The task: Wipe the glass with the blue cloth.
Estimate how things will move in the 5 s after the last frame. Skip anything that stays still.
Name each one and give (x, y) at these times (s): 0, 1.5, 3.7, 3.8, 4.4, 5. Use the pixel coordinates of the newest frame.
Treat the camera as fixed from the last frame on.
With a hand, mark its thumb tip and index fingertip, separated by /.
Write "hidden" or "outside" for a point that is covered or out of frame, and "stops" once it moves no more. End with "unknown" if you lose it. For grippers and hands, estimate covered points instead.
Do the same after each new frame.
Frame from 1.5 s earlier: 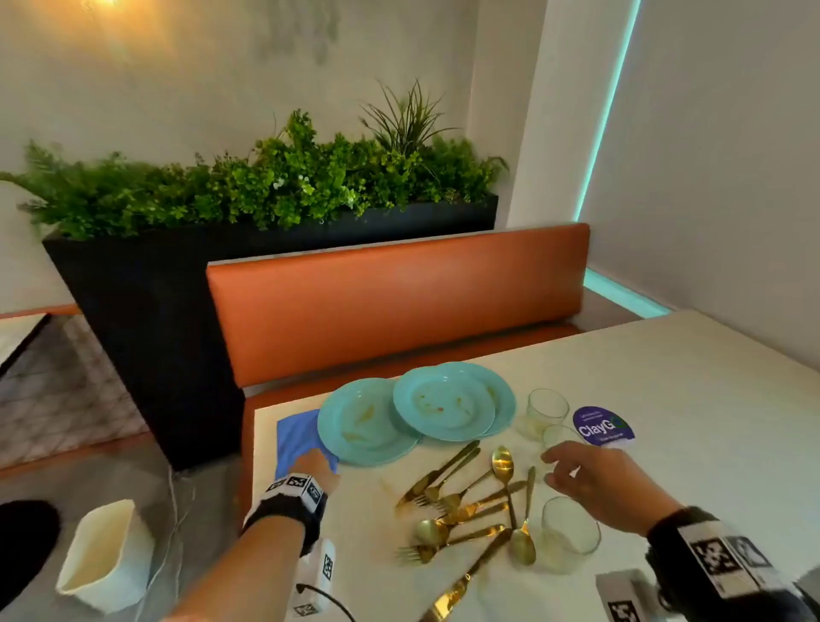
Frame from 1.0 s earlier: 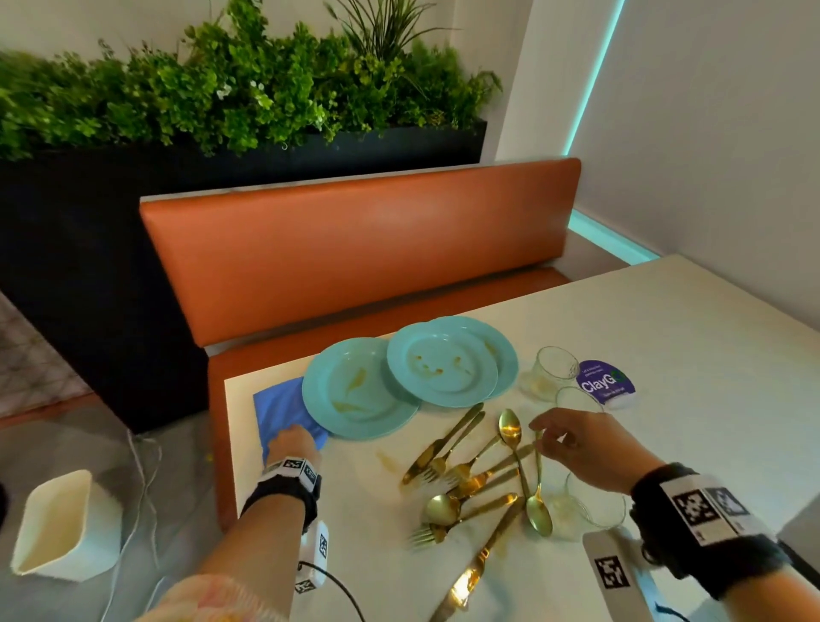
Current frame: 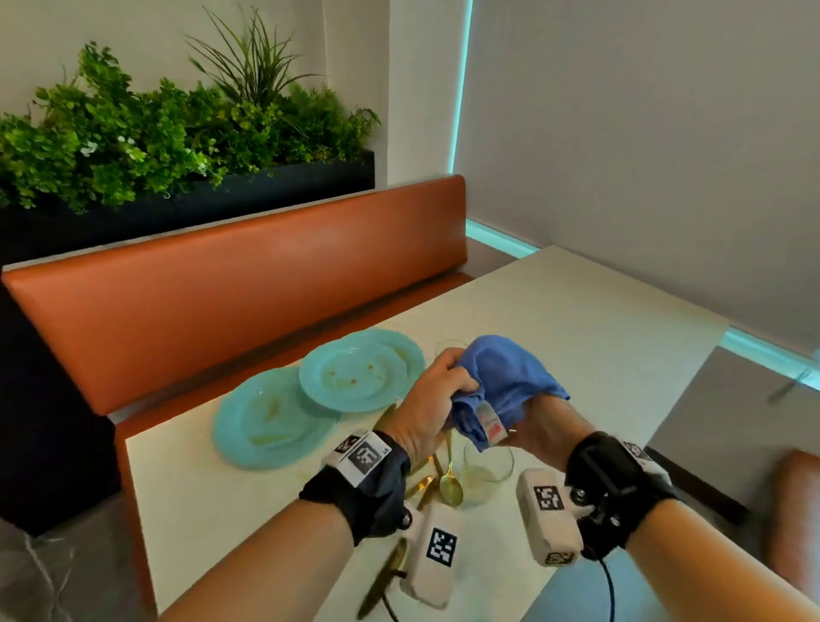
blue cloth: (504, 382) (635, 452) (570, 456) (586, 465) (530, 468) (424, 449)
clear drinking glass: (486, 472) (512, 463) (546, 437) (541, 442) (511, 452) (359, 474)
left hand: (474, 384)/(477, 377) (546, 493)/(494, 443) (552, 470)/(558, 406) (551, 471)/(559, 412) (519, 477)/(525, 409) (383, 503)/(337, 447)
right hand: (500, 391)/(482, 389) (621, 440)/(619, 441) (552, 450)/(537, 457) (541, 448)/(550, 462) (524, 465)/(508, 465) (438, 441)/(426, 434)

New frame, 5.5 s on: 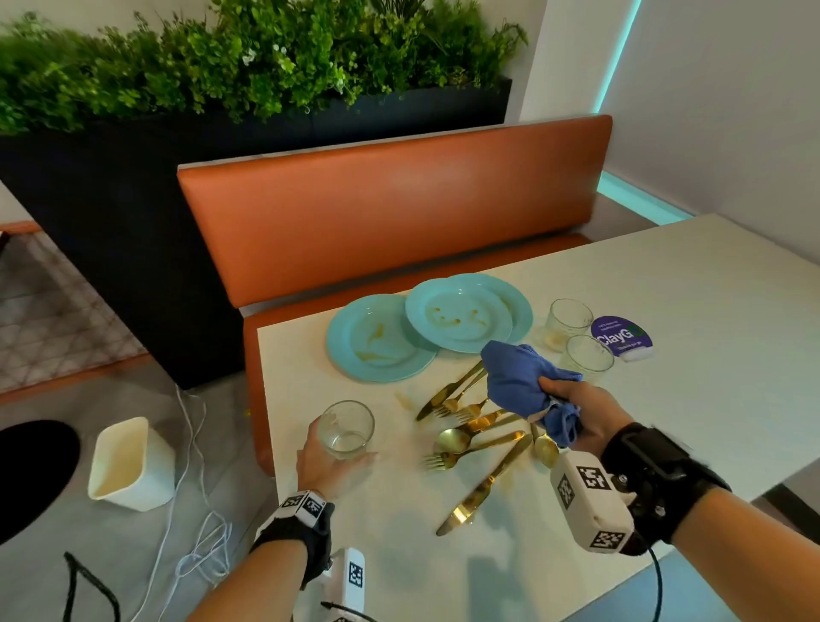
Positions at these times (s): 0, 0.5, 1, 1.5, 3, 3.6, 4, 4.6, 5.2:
blue cloth: (523, 382) (583, 394) (703, 369) (729, 356) (687, 439) (635, 421) (627, 441) (556, 498) (527, 425)
clear drinking glass: (587, 358) (587, 358) (587, 358) (623, 366) (661, 414) (631, 405) (610, 422) (549, 486) (373, 496)
left hand: (384, 455)/(338, 415) (436, 399)/(357, 352) (611, 386)/(547, 342) (641, 396)/(608, 349) (676, 439)/(682, 383) (623, 425)/(654, 365) (604, 451)/(630, 387) (555, 523)/(556, 439) (415, 533)/(358, 471)
right hand: (543, 377)/(532, 381) (595, 380)/(585, 389) (718, 368)/(710, 368) (735, 366)/(731, 361) (643, 424)/(644, 436) (628, 416)/(610, 414) (608, 435)/(597, 444) (557, 500)/(545, 506) (538, 420)/(534, 421)

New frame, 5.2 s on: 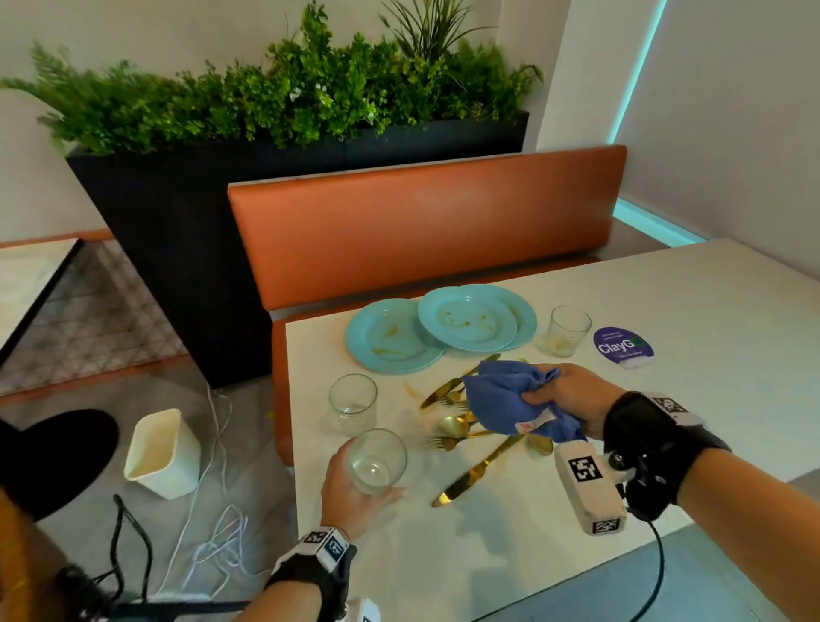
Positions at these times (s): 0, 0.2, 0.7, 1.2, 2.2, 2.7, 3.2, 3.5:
blue cloth: (510, 396) (510, 398) (513, 384) (642, 346) (637, 304) (637, 392) (605, 490) hidden
clear drinking glass: (375, 462) (364, 459) (366, 444) stops
clear drinking glass: (566, 331) (566, 331) (566, 331) (566, 331) (608, 321) (624, 376) (596, 456) (590, 479)
left hand: (410, 495)/(364, 441) (399, 487)/(353, 446) (411, 406)/(352, 377) (568, 344)/(521, 325) (630, 339)/(620, 325) (632, 396)/(623, 352) (602, 477)/(604, 418) (588, 503)/(598, 438)
right hand: (520, 393)/(516, 393) (519, 393)/(521, 396) (523, 380)/(522, 383) (658, 342)/(650, 349) (644, 325)/(623, 318) (627, 377)/(618, 388) (575, 450)/(569, 444) unknown

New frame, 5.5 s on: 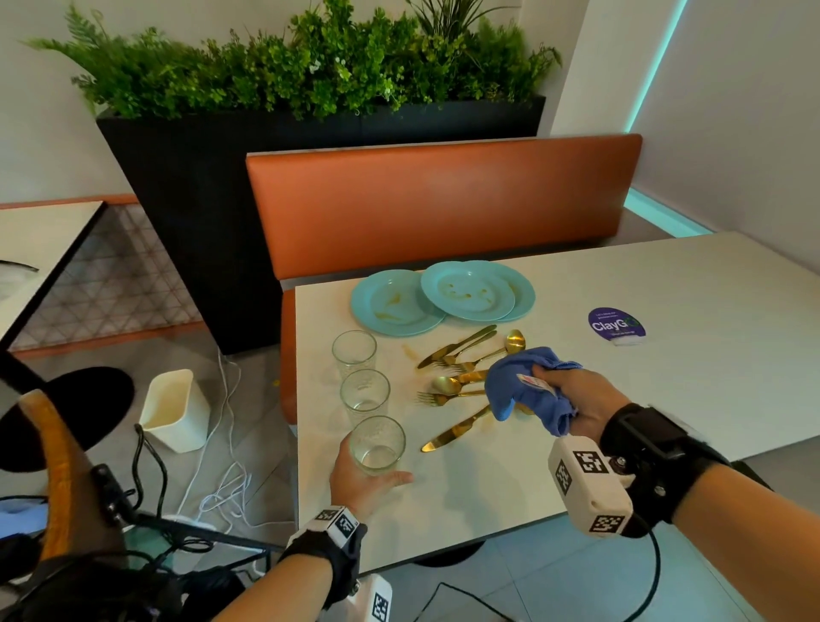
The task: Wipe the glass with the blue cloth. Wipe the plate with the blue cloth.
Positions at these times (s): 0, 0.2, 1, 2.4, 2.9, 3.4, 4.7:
blue cloth: (525, 385) (523, 385) (610, 330) (576, 253) (596, 248) (567, 286) (622, 243)
turquoise plate: (468, 291) (468, 291) (468, 291) (554, 243) (579, 250) (578, 244) (600, 254)
left hand: (414, 477)/(362, 434) (422, 470)/(338, 424) (477, 294)/(474, 310) (505, 233)/(506, 230) (524, 230)/(523, 230) (525, 217)/(516, 223) (542, 228)/(540, 229)
right hand: (530, 369)/(526, 372) (527, 373)/(522, 378) (617, 318)/(613, 323) (567, 269)/(577, 272) (596, 274)/(592, 266) (578, 327)/(568, 301) (627, 276)/(618, 256)

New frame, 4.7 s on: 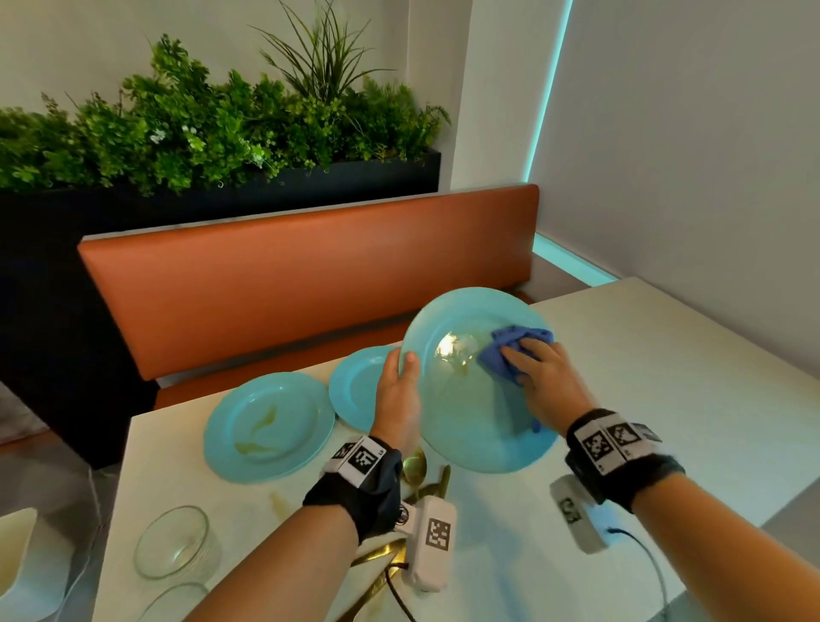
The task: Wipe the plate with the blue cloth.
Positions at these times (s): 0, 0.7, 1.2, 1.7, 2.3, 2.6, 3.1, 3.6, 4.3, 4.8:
blue cloth: (510, 351) (471, 457) (435, 433) (464, 389) (557, 432) (546, 541) (583, 497) (558, 434) (534, 405) (567, 365)
turquoise plate: (482, 380) (474, 388) (476, 407) (500, 442) (549, 519) (534, 527) (548, 556) (528, 521) stops
turquoise plate: (360, 386) (360, 386) (360, 386) (360, 386) (360, 386) (360, 386) (360, 386) (403, 358) (454, 319) (501, 304)
left hand: (410, 350)/(413, 343) (402, 354)/(410, 346) (402, 366)/(414, 379) (435, 389)/(445, 403) (489, 445)/(497, 462) (474, 474)/(485, 481) (492, 510)/(471, 512) (385, 413)/(386, 427) (422, 381)/(414, 374) (460, 364)/(457, 358)
right hand: (522, 393)/(508, 368) (508, 498)/(464, 476) (455, 482)/(420, 454) (471, 436)/(454, 401) (560, 472)/(540, 445) (572, 572)/(535, 539) (574, 487)/(574, 474) (561, 409)/(550, 411) (532, 382)/(525, 386) (554, 353)/(567, 338)

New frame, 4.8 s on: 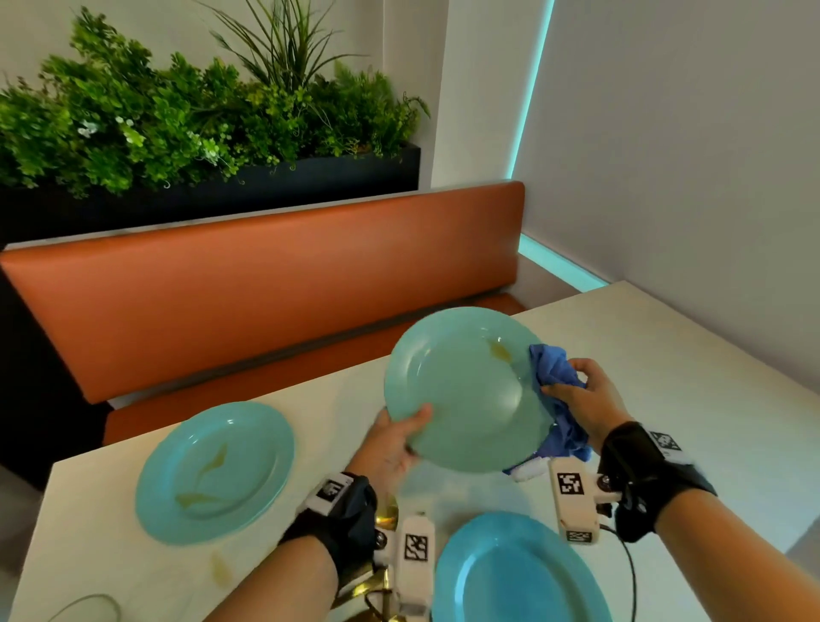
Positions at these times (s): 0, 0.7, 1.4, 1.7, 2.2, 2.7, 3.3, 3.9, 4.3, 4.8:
blue cloth: (557, 404) (447, 400) (522, 366) (490, 442) (519, 439) (451, 456) (494, 438) (628, 519) (605, 535) (514, 469)
turquoise plate: (470, 389) (487, 402) (466, 416) (460, 416) (472, 432) (528, 490) (567, 535) outside outside outside
left hand: (433, 405)/(431, 395) (402, 359)/(428, 360) (384, 360)/(409, 361) (382, 360)/(401, 352) (388, 369)/(413, 368) (425, 390)/(464, 431) (453, 411)/(492, 433) (467, 528)/(467, 543) (476, 575)/(446, 539) (268, 473)/(268, 481)
right hand: (542, 389)/(556, 371) (452, 432)/(447, 398) (529, 410)/(521, 374) (516, 473)/(491, 439) (540, 474)/(509, 436) (444, 514)/(426, 461) (492, 495)/(474, 445) (643, 529)/(621, 489) (610, 538)/(593, 498) (513, 469)/(500, 439)

